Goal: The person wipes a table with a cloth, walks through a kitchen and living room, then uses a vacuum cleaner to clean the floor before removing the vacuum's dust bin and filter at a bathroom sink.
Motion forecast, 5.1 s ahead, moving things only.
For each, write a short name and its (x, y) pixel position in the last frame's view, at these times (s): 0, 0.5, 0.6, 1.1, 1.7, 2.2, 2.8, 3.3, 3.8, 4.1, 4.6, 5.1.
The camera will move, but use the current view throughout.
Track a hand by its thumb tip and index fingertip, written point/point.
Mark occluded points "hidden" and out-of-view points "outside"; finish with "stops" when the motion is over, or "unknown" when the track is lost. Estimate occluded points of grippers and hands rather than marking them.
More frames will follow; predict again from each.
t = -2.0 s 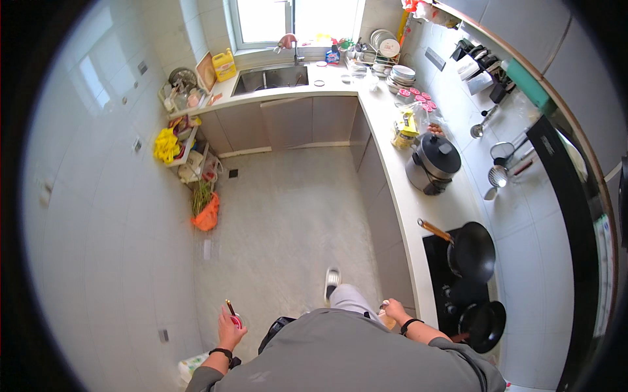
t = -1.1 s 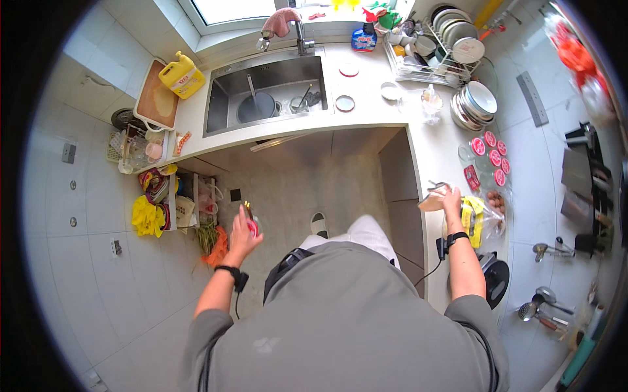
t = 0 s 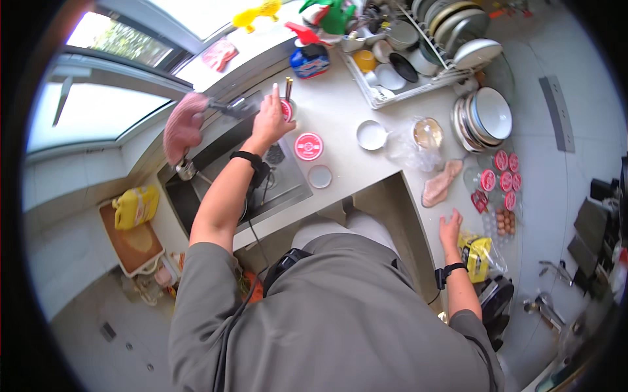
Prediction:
pale pink cloth: (441, 183) (441, 183) (441, 183) (443, 179) (429, 216) (376, 300) (412, 273) (423, 344) (429, 374) (431, 375) outside (441, 388)
red jar lid: (285, 111) (289, 100) (290, 102) (291, 119) (291, 139) (291, 139) hidden hidden hidden hidden hidden hidden
left hand: (294, 125)/(275, 87) (302, 116)/(276, 74) (305, 117)/(278, 74) (303, 116)/(268, 81) (269, 168)/(271, 173) (361, 291)/(372, 289) (401, 282)/(403, 277) (422, 348)/(425, 344) (428, 376)/(431, 372) (433, 378)/(435, 374) outside (441, 390)/(442, 387)
right hand: (442, 216)/(455, 208) (430, 213)/(443, 203) (432, 207)/(447, 196) (435, 193)/(441, 177) (430, 225)/(435, 220) (382, 310)/(384, 303) (357, 369)/(359, 368) (343, 370)/(343, 368) (350, 364)/(350, 364) outside outside outside

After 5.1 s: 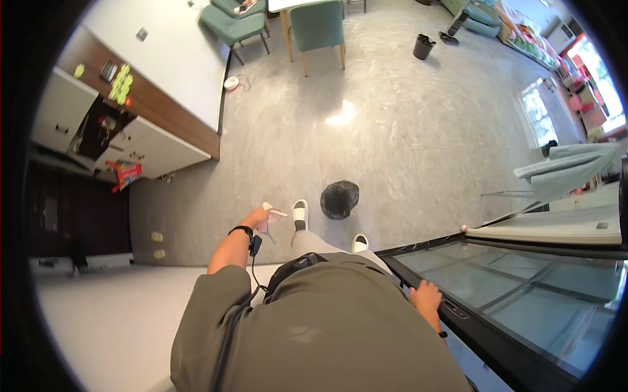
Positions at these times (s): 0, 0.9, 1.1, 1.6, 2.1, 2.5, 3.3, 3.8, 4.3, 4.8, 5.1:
pale pink cloth: (269, 217) (272, 158) (268, 171) (270, 155) (261, 163) (272, 160) (257, 165) (272, 134) (357, 17) outside outside
black-framed sliding glass door: (510, 304) (526, 311) (511, 324) outside outside outside (502, 4) stops
left hand: (268, 214)/(267, 219) (270, 157)/(266, 166) (266, 170)/(264, 177) (269, 154)/(267, 161) (264, 158)/(263, 165) (267, 164)/(265, 168) (249, 170)/(254, 171) (270, 127)/(268, 133) (352, 14)/(356, 16) outside outside
right hand: (412, 291)/(423, 287) (423, 311)/(426, 315) (400, 309)/(405, 310) (477, 301)/(481, 303) (498, 298)/(500, 301) (487, 301)/(491, 303) (409, 262)/(416, 267) (429, 176)/(432, 181) (384, 22)/(381, 20) outside outside

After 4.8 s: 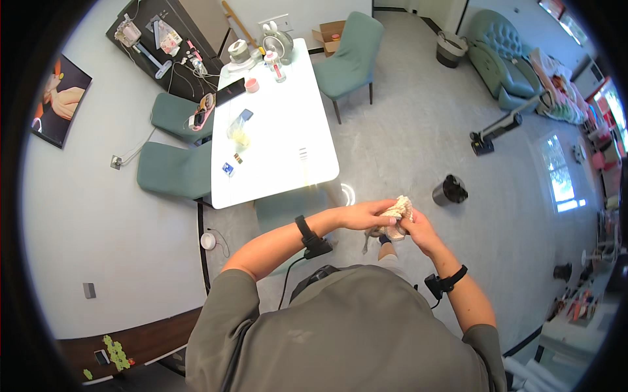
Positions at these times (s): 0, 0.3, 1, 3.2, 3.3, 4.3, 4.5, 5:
pale pink cloth: (397, 216) (393, 136) (300, 62) hidden hidden hidden hidden (293, 64)
left hand: (397, 223)/(405, 210) (390, 143)/(394, 139) (304, 79)/(295, 73) (570, 147)/(572, 148) (524, 154)/(524, 152) (545, 161)/(541, 160) (546, 155)/(542, 153) (509, 272)/(506, 275)
right hand: (400, 218)/(392, 210) (391, 153)/(398, 158) (457, 160)/(457, 163) (600, 227)/(602, 227) (579, 255)/(580, 254) (533, 281)/(531, 284) (548, 270)/(547, 274) (568, 189)/(569, 191)

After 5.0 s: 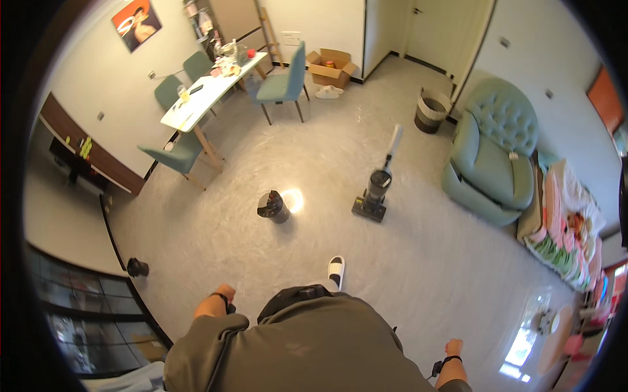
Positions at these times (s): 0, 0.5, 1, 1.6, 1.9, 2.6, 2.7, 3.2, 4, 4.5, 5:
upright vacuum cleaner: (378, 186) (378, 186) (373, 187) (376, 172) (375, 181) (373, 182) (373, 185) (376, 198) (372, 194) (370, 188) (359, 156)
left hand: (230, 297)/(228, 297) (277, 253)/(278, 255) (272, 296)/(274, 298) (277, 262)/(277, 265) (265, 239)/(265, 243) (263, 193)/(265, 196) (264, 183)/(265, 187) (267, 169)/(268, 173) (268, 160)/(267, 165) (266, 159)/(265, 163) (261, 155)/(260, 159)
right hand: (446, 341)/(444, 344) (418, 190)/(417, 175) (400, 148)/(400, 147) (409, 151)/(415, 154) (409, 181)/(416, 187) (410, 180)/(412, 190) (411, 183)/(413, 193) (417, 221)/(420, 223) (415, 210)/(418, 217) (412, 200)/(414, 206) (393, 156)/(392, 163)

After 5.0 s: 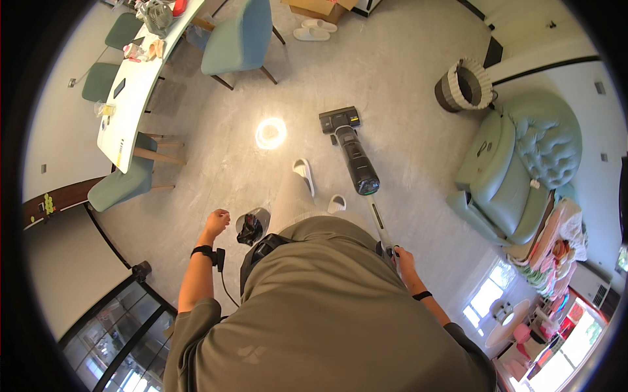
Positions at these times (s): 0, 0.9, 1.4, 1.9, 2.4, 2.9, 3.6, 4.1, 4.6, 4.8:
upright vacuum cleaner: (357, 162) (324, 69) (343, 82) (296, 37) (310, 56) (275, 22) (292, 42) (313, 70) (319, 152) (310, 189)
green dining chair: (238, 41) (241, 29) (229, 84) (224, 114) stops
left hand: (227, 212)/(228, 213) (258, 20)/(253, 17) (192, 125)/(193, 117) (203, 167)/(202, 161) (223, 155)/(218, 137) (226, 155)/(223, 136) (233, 192)/(213, 187) (376, 312)/(375, 314) (387, 309)/(390, 309) (360, 337)/(360, 336)
right hand: (397, 246)/(393, 256) (364, 146)/(371, 153) (418, 145)/(426, 149) (357, 65)/(366, 76) (389, 91)/(394, 103) outside/(310, 1) outside outside (316, 54)/(311, 47) (289, 107)/(290, 103)

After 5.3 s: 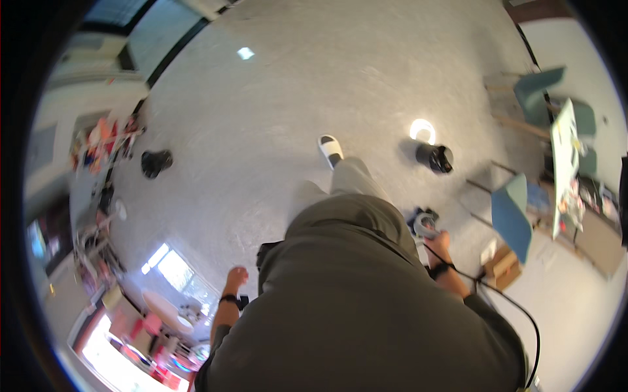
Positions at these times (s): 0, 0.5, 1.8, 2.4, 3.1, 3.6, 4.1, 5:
upright vacuum cleaner: (425, 224) (361, 177) (262, 129) (207, 86) (182, 72) (131, 40) (126, 50) (119, 24)
left hand: (244, 267)/(244, 271) (171, 172)/(169, 175) (121, 109)/(119, 114) (111, 92)/(112, 95) (125, 23)/(125, 25) outside/(138, 1) outside outside
right hand: (442, 235)/(435, 232) (378, 214)/(371, 213) (265, 151)/(263, 152) (223, 92)/(216, 97) (173, 90)/(175, 94) (113, 58)/(112, 62) (117, 71)/(114, 76) (96, 47)/(94, 48)

